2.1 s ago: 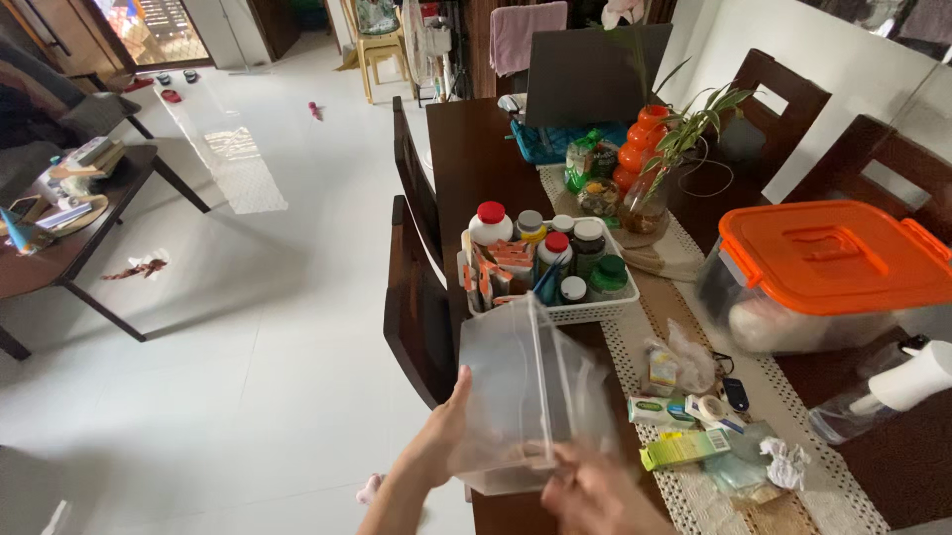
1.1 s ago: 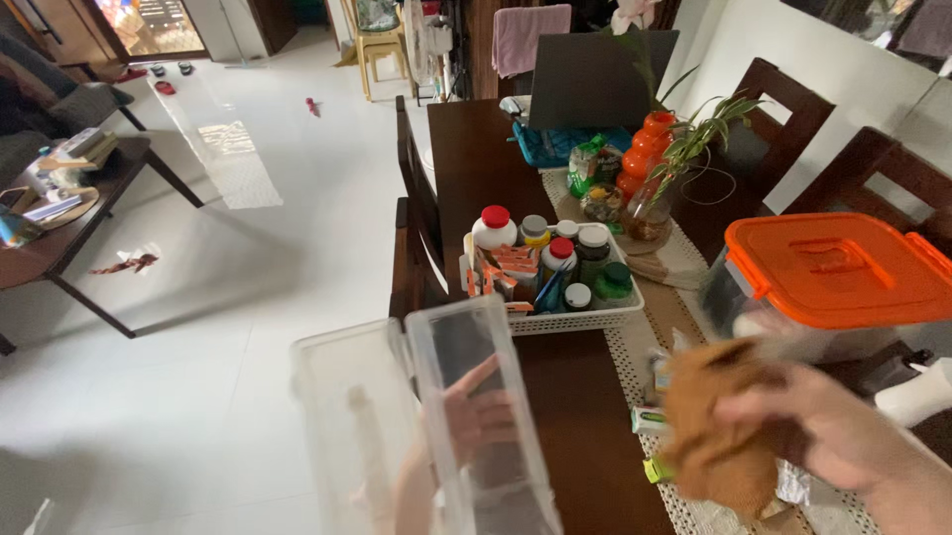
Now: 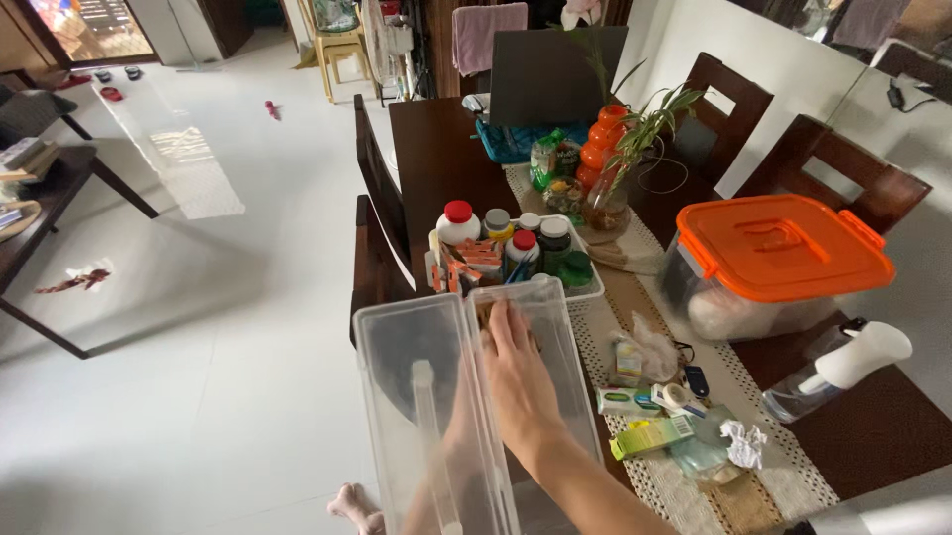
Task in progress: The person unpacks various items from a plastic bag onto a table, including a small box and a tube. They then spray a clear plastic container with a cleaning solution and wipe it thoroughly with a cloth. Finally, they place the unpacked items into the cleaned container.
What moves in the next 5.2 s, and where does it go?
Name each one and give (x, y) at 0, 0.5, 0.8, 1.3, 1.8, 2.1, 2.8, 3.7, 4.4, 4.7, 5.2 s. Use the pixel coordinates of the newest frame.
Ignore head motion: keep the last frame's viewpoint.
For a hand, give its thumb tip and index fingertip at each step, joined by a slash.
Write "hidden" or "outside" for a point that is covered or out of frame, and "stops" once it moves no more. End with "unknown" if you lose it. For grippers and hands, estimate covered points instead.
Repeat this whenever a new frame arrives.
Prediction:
clear plastic container with hinged lid: (479, 409) (454, 401) (452, 389) (507, 383) (497, 360) (519, 370) (387, 366) (407, 364) (461, 385) (516, 381) (520, 383)
brown cloth: (497, 320) (476, 378) (484, 414) (497, 478) (526, 300) (542, 332) (596, 442) (440, 414) (553, 338) (604, 346) (492, 298)
left hand: (469, 362)/(502, 351) (445, 355)/(512, 351) (436, 341)/(495, 345) (458, 315)/(487, 330) (471, 298)/(500, 313) (467, 281)/(494, 319) (363, 293)/(452, 267) (395, 276)/(440, 275) (451, 326)/(510, 329) (392, 343)/(443, 334) (434, 362)/(475, 337)
right hand: (496, 350)/(496, 324) (490, 385)/(487, 387) (490, 391)/(475, 375) (502, 471)/(486, 462) (562, 322)/(547, 309) (509, 364)/(505, 346) (651, 449)/(613, 437) (440, 414)/(431, 417) (530, 357)/(553, 336) (587, 353)/(600, 343) (515, 333)/(506, 303)

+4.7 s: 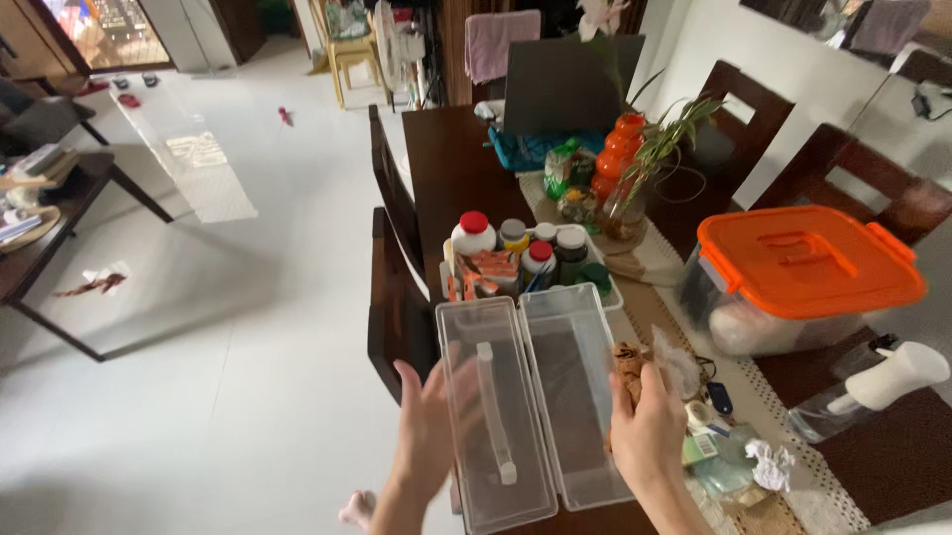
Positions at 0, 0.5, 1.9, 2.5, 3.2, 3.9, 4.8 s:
clear plastic container with hinged lid: (538, 404) (545, 409) (593, 432) (565, 433) (540, 418) (550, 435) (494, 454)
brown cloth: (631, 369) (515, 319) (563, 368) (565, 348) (585, 369) (550, 352) (565, 340)
left hand: (411, 363)/(462, 353) (457, 387)/(496, 358) (493, 401)/(521, 409) (485, 404)/(519, 394) (434, 387)/(482, 378) (455, 414)/(498, 406) (390, 417)/(442, 409)
right hand: (613, 376)/(626, 365) (539, 356)/(530, 324) (585, 404)/(575, 375) (575, 388)/(553, 348) (606, 416)/(589, 381) (549, 391)/(540, 362) (566, 371)/(548, 338)

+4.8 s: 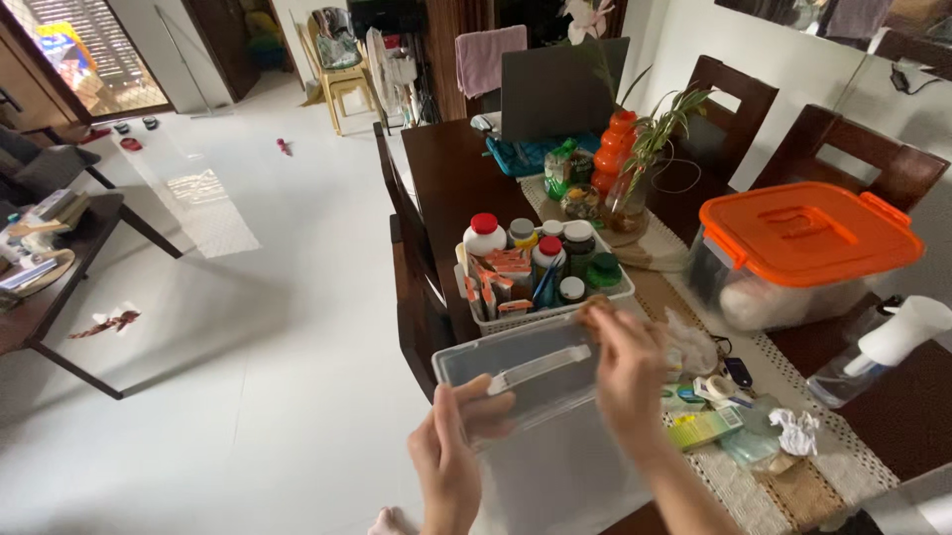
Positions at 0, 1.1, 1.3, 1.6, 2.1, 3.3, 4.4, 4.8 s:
clear plastic container with hinged lid: (538, 424) (571, 374) (572, 349) (588, 339) (596, 368) (558, 401) (636, 362) (621, 363)
brown cloth: (595, 312) (547, 395) (605, 367) (540, 411) (645, 298) (633, 293) hidden hidden
left hand: (439, 395)/(483, 387) (470, 352)/(507, 348) (472, 333)/(510, 327) (484, 330)/(518, 326) (489, 355)/(510, 355) (469, 421)/(473, 415) (560, 390)/(570, 381) (547, 373)/(563, 379)
right hand: (598, 341)/(579, 311) (653, 376)/(645, 348) (667, 364)/(660, 342) (664, 348)/(655, 334) (662, 319)/(644, 312) (634, 298)/(624, 303) (596, 354)/(588, 343) (573, 425)/(551, 413)

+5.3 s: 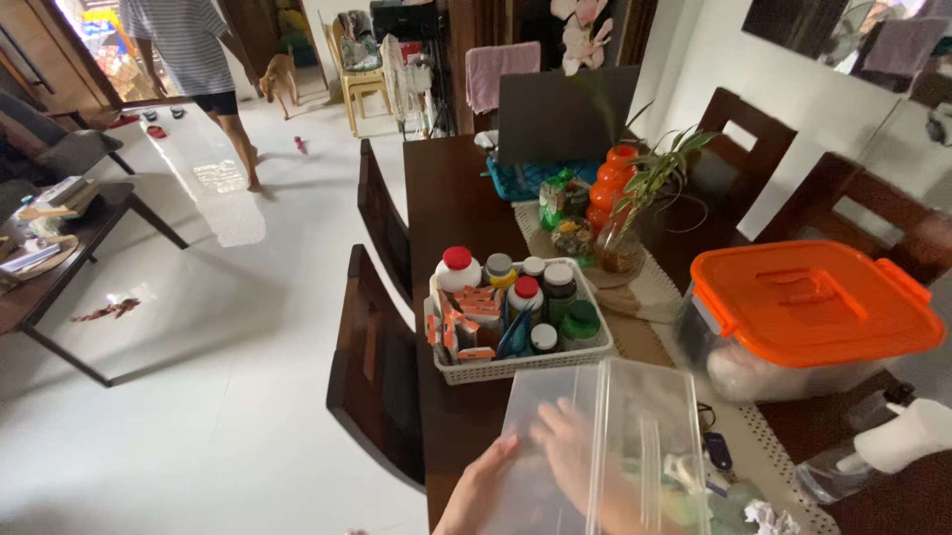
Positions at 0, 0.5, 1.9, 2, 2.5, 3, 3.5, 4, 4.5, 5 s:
clear plastic container with hinged lid: (598, 449) (551, 436) (418, 481) (416, 472) (412, 445) (412, 442) (427, 440) (483, 503) (531, 436) (548, 413)
brown cloth: hidden (599, 513) (560, 513) hidden hidden hidden hidden outside stops
left hand: (504, 437)/(526, 437) (462, 459)/(472, 423) (310, 507)/(424, 476) (296, 518)/(423, 478) (322, 466)/(426, 442) (344, 457)/(434, 442) (412, 447)/(466, 450) (487, 494)/outside (393, 442)/(419, 439) (436, 480)/(444, 474)
right hand: (542, 451)/(530, 433) (609, 510)/(590, 515) outside/(562, 498) (538, 494)/(560, 466) (486, 501)/(463, 470) (536, 413)/(526, 388) outside/(515, 500) (602, 446)/(597, 430) (608, 410)/(590, 414) (637, 397)/(617, 400)

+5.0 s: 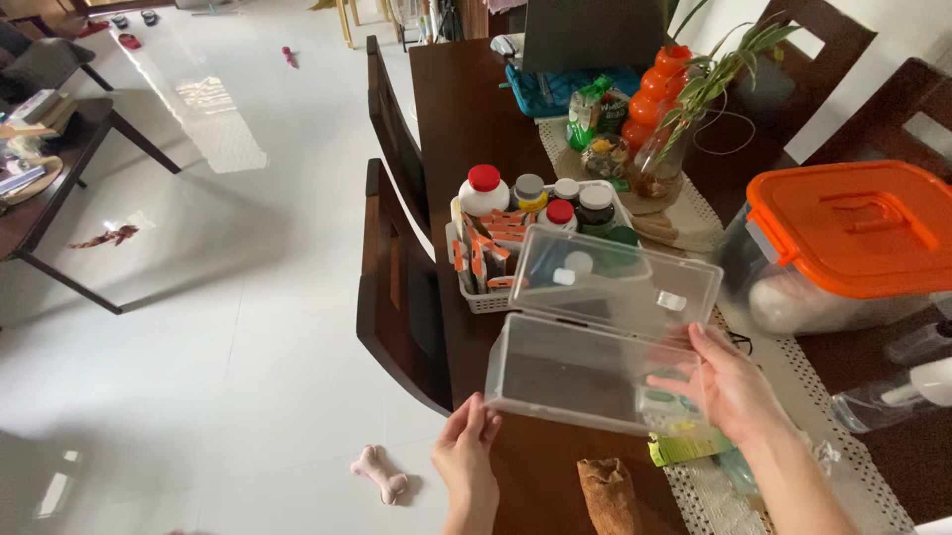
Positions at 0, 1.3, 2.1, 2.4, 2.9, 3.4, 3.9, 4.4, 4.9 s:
clear plastic container with hinged lid: (598, 342) (542, 378) (530, 375) stops
small green and yellow carton: (690, 444) (690, 444) (690, 444) (690, 444) (690, 444) (690, 444) (690, 444) (710, 446) (689, 399)
left hand: (474, 405)/(481, 399) (354, 415)/(379, 405) (510, 463)/(513, 440) (549, 442)/(551, 430) (583, 474)/(596, 451) (599, 473)/(606, 450) (681, 476)/(673, 453) (672, 482)/(662, 436) (643, 395)/(626, 354)
right hand: (697, 326)/(672, 329) (619, 360)/(602, 363) (553, 465)/(529, 422) (579, 463)/(570, 456) (615, 492)/(616, 467) (617, 524)/(621, 481) (792, 476)/(795, 487) (776, 476)/(772, 470) (611, 527)/(595, 491)

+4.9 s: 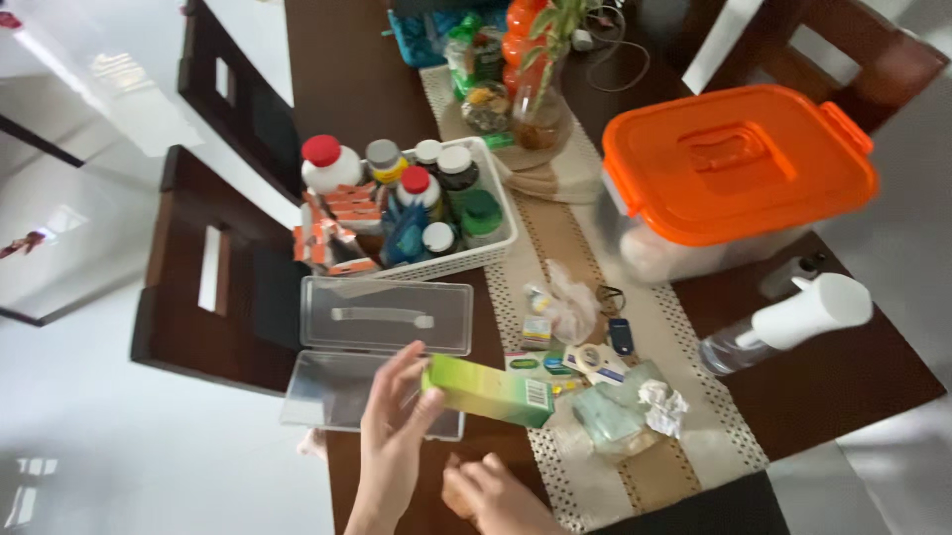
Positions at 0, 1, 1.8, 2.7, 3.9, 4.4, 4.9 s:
brown cloth: (457, 483) outside outside (434, 489) stops
small green and yellow carton: (488, 391) (389, 403) (366, 392) (350, 376) (445, 310) (364, 334) (309, 379)
left hand: (436, 393)/(427, 350) (344, 336)/(378, 329) (325, 336)/(361, 299) (353, 338)/(337, 297) (388, 333)/(421, 293) (325, 353)/(336, 317) (283, 405)/(285, 391)
right hand: (467, 508)/(456, 474) (460, 520)/(444, 486) outside/(373, 518) (442, 490)/(442, 455) (490, 247)/(481, 219) (386, 310)/(378, 277) (316, 382)/(319, 354)

